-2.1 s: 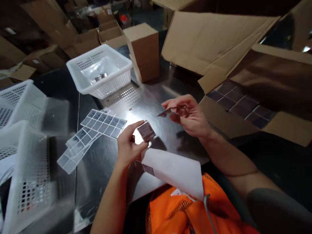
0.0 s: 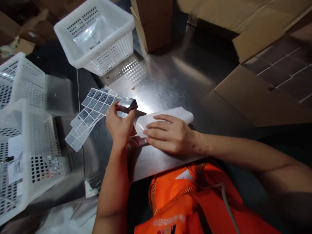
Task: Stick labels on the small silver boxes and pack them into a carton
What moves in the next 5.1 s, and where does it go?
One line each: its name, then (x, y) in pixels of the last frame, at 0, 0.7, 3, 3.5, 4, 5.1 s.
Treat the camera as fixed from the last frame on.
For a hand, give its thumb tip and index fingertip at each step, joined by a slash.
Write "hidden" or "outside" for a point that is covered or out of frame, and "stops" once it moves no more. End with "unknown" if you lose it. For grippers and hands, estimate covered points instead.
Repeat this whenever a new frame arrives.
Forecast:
small silver box: (127, 105) (153, 116) hidden hidden hidden hidden
white backing sheet with dark labels: (163, 124) (175, 143) (248, 112) (205, 150) (213, 155) (229, 165)
small brown carton: (273, 75) (273, 75) outside (241, 115) (272, 117) (279, 113)
left hand: (132, 110)/(122, 102) (156, 121)/(146, 106) (286, 41)/(262, 67) (202, 93)/(197, 108) (211, 102)/(199, 103) (205, 117)/(186, 99)
right hand: (152, 143)/(150, 146) (164, 111)/(170, 88) outside outside outside (260, 158)/(272, 147)

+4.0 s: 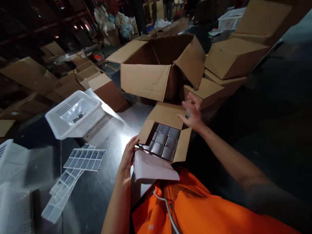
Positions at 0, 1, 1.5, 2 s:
small brown carton: (165, 136) (153, 138) stops
left hand: (139, 137)/(142, 137) (141, 146)/(133, 138) (141, 147)/(138, 141) (139, 146)/(137, 141)
right hand: (177, 113)/(178, 101) (165, 159)/(161, 152) (166, 163)/(162, 153) (155, 165)/(153, 138)

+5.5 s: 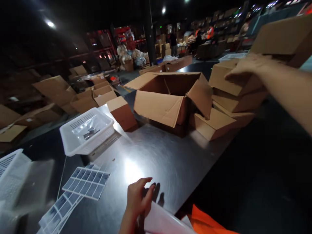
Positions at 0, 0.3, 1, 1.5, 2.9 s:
white backing sheet with dark labels: (166, 222) (153, 220) (123, 207) (137, 215) (157, 207)
small brown carton: (119, 109) (119, 109) (117, 116) (133, 154) (138, 171)
left hand: (151, 184)/(153, 180) (133, 183)/(134, 177) (106, 188)/(106, 184) (114, 191)/(115, 185) (124, 188)/(121, 186)

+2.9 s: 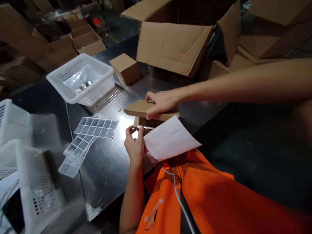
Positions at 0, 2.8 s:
small brown carton: (151, 114) (142, 111)
right hand: (150, 118)/(148, 104) (159, 115)/(154, 102)

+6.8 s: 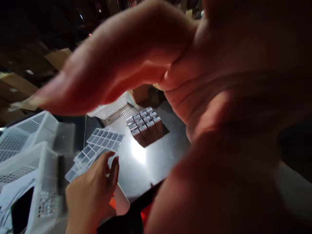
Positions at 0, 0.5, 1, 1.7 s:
white backing sheet with dark labels: hidden hidden (142, 163) (124, 152)

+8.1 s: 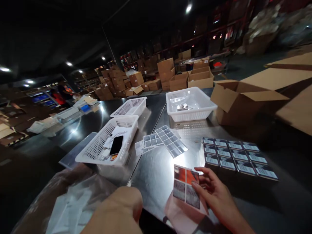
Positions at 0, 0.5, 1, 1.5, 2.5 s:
white backing sheet with dark labels: (186, 195) (187, 192) (190, 193) (190, 202) (170, 202)
dark square label: (193, 177) (194, 176) (196, 174) (192, 179) (216, 150)
right hand: (191, 180)/(194, 171) (193, 176)/(196, 169) (195, 179)/(197, 169) (194, 183)/(195, 177) (216, 169)/(208, 155)

